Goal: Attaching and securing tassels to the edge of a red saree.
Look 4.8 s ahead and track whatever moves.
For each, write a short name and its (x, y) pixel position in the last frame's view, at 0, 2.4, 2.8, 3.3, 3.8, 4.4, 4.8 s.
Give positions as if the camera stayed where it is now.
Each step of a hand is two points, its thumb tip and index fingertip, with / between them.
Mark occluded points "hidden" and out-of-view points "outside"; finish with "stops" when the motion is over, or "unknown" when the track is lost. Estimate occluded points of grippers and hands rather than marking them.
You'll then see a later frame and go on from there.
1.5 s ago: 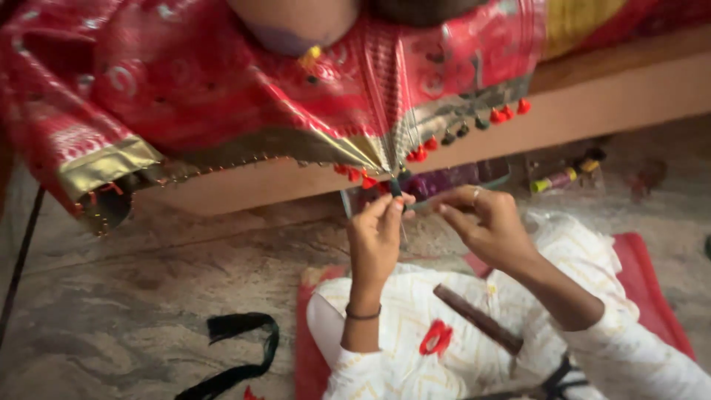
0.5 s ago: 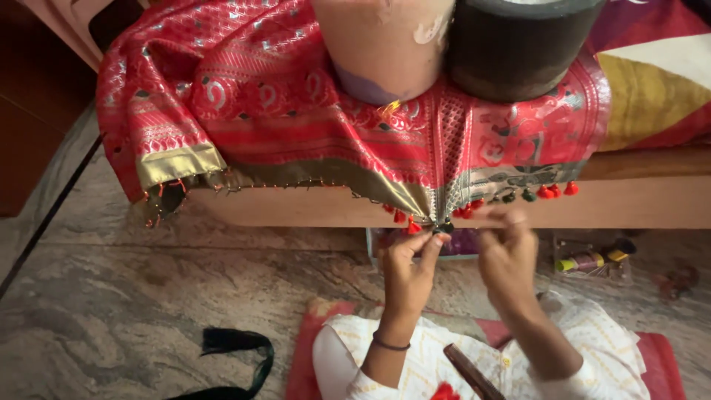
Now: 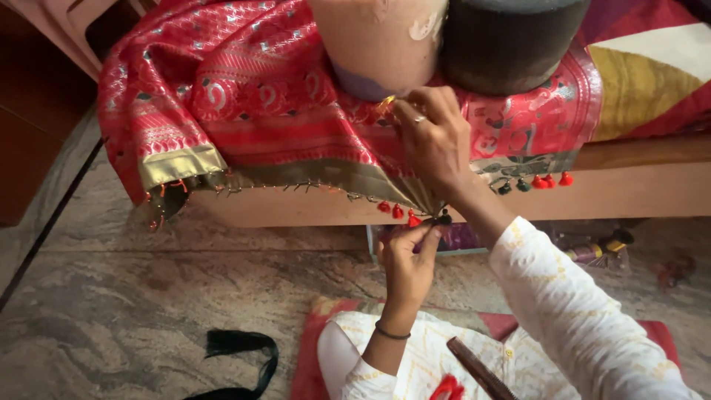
thin gold thread: (391, 102) hidden (447, 239) (430, 221) (430, 227) (448, 227) (445, 228)
sewing needle with green thread: hidden hidden (437, 267) (427, 261) (417, 255) hidden hidden
left hand: (437, 232)/(438, 226) (437, 228)/(439, 230) (438, 235)/(448, 236) (431, 229)/(432, 230) (430, 234)/(429, 229) (437, 233)/(446, 231) (433, 232)/(443, 231)
right hand: (400, 113)/(395, 107) outside (466, 261)/(465, 259) (455, 220)/(457, 223) (413, 210)/(420, 206) (458, 239)/(457, 230) (452, 240)/(450, 231)

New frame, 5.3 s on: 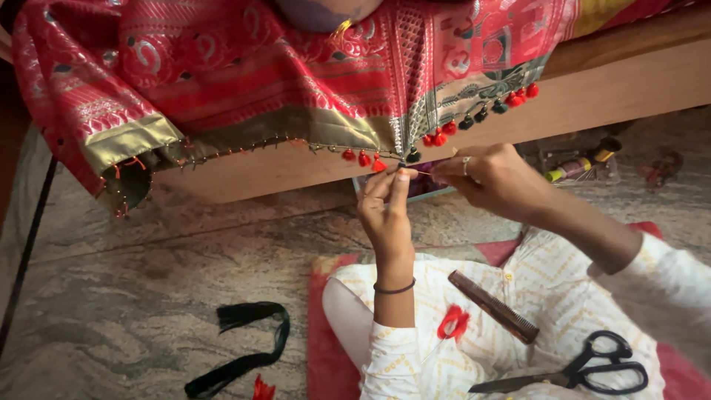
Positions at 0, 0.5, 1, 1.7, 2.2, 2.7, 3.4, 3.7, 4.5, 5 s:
thin gold thread: (422, 172) (417, 171) (412, 170) (412, 165) (405, 166) (405, 164) (406, 161) (406, 160) (421, 165) hidden
right hand: (447, 181)/(437, 173) (394, 169)/(394, 160) (423, 178)/(423, 173) (442, 161)/(431, 153) (434, 166)/(412, 157) (415, 159)/(396, 152) (435, 167)/(424, 156) (414, 157)/(416, 159) (431, 158)/(422, 160) (421, 166)/(426, 158)

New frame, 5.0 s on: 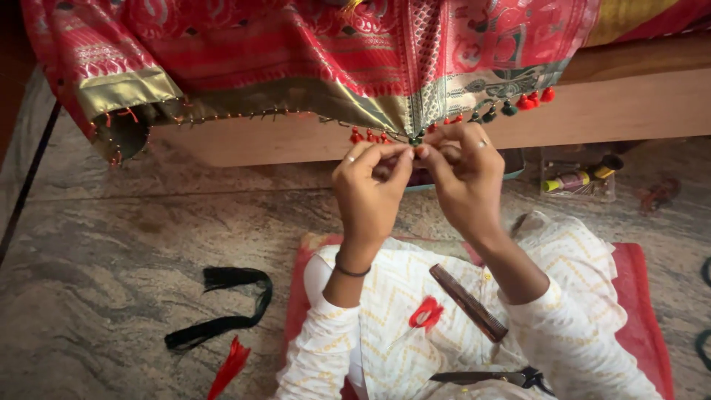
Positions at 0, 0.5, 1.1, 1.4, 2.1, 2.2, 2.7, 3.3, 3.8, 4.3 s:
small dark green tassel: (416, 144) (417, 142) (423, 137) (423, 135) (417, 135) (420, 136) (422, 141) (431, 153) (418, 149) (416, 158)
sewing needle with green thread: hidden hidden hidden (437, 183) (426, 178) (424, 177) (417, 173) (434, 179) (418, 181) hidden
left hand: (408, 152)/(404, 146) (413, 152)/(414, 152) (423, 147)/(426, 146) (421, 144)/(419, 141) (412, 142)/(410, 142) (414, 142)/(414, 143) (412, 144)/(410, 145) (415, 134)/(428, 151) (398, 133)/(407, 129) (413, 146)/(403, 147)
right hand: (424, 148)/(431, 140) (425, 159)/(428, 145) (437, 151)/(438, 152) (436, 142)/(446, 120) (425, 151)/(425, 139) (428, 146)/(429, 135) (429, 148)/(433, 143) (442, 120)/(438, 125) (444, 167)/(443, 165) (556, 393)/(534, 373)

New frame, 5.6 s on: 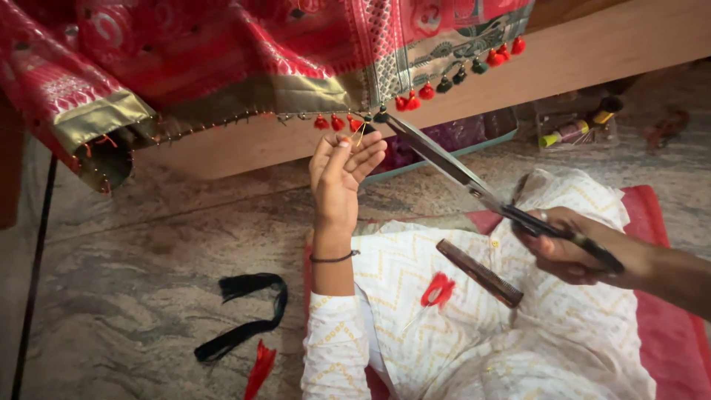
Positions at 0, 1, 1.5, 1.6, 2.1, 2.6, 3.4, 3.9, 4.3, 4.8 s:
black-handled scissors: (502, 208) (487, 190) (529, 150) (530, 145) (534, 142) (533, 147) (491, 139) (488, 142) (494, 149) (518, 329)
small dark green tassel: (368, 126) (371, 101) (382, 118) (379, 123) (376, 128) (378, 130) (381, 133) (380, 132) (383, 99) (383, 99)
sewing needle with green thread: hidden hidden hidden (382, 163) (380, 164) (382, 181) (388, 182) (386, 178) (383, 177) (378, 176)
left hand: (344, 139)/(350, 140) (364, 118)/(361, 108) (383, 122)/(396, 118) (382, 130)/(395, 130) (367, 130)/(373, 109) (379, 138)/(393, 137) (382, 146)/(397, 147) (381, 144)/(396, 145) (386, 144)/(396, 144) (367, 150)/(379, 148)
right hand: (543, 245)/(551, 253) (527, 217)/(538, 229) (545, 202)/(572, 182) (549, 200)/(566, 165) (570, 205)/(567, 146) (567, 199)/(575, 159) (536, 190)/(541, 134) (529, 192)/(540, 145) (529, 199)/(550, 151) (571, 359)/(557, 331)

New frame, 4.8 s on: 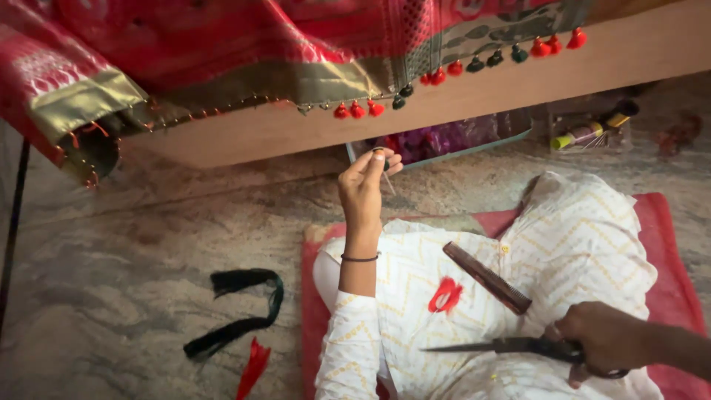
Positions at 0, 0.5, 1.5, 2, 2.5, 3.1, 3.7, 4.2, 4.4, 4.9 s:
small dark green tassel: (398, 102) (398, 102) (398, 102) (408, 109) (419, 107) (416, 116) (419, 119) (412, 110) (414, 119) (419, 122)
sewing needle with green thread: (388, 180) (424, 181) hidden hidden hidden hidden hidden hidden hidden hidden
left hand: (378, 153)/(389, 151) (413, 160)/(422, 160) (375, 115)/(375, 105) (403, 117)/(404, 108) (415, 109)/(415, 100) (386, 115)/(395, 105) (400, 116)/(405, 106) (429, 105)/(427, 94) (443, 104)/(440, 92) (452, 105)/(447, 101)
right hand: (574, 377)/(560, 347) (426, 199)/(430, 205) (643, 235)/(651, 230) (447, 117)/(437, 114) (437, 110)/(434, 110) (529, 57)/(514, 60) (580, 66)/(569, 74) (484, 85)/(475, 82) (478, 87)/(476, 78) (487, 91)/(497, 66)

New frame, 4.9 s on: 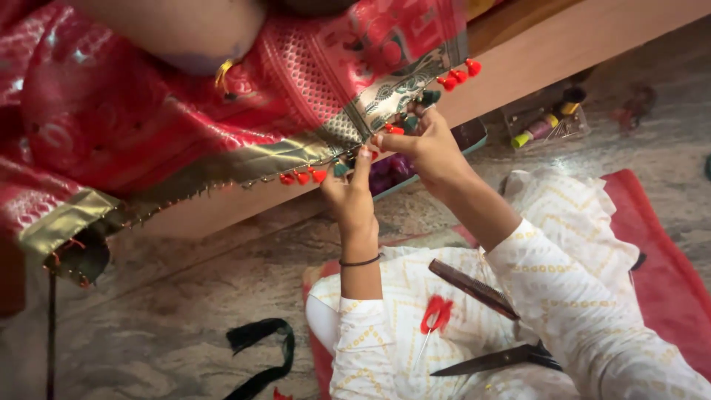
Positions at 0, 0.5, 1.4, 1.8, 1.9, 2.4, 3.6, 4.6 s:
long dark green thread bundle: hidden hidden outside outside outside outside (474, 266) (377, 299)
small dark green tassel: (341, 170) hidden hidden (322, 155) stops
left hand: (363, 151)/(360, 146) (344, 156)/(354, 135) (553, 332)/(549, 329) (552, 316)/(548, 311) (545, 317)/(541, 311) (566, 292)/(560, 289) (390, 268)/(397, 270) (500, 291)/(488, 271)
right hand: (382, 136)/(388, 111) (500, 183)/(508, 165) outside outside outside (700, 205)/(703, 203) (556, 272)/(545, 271) (492, 297)/(483, 290)

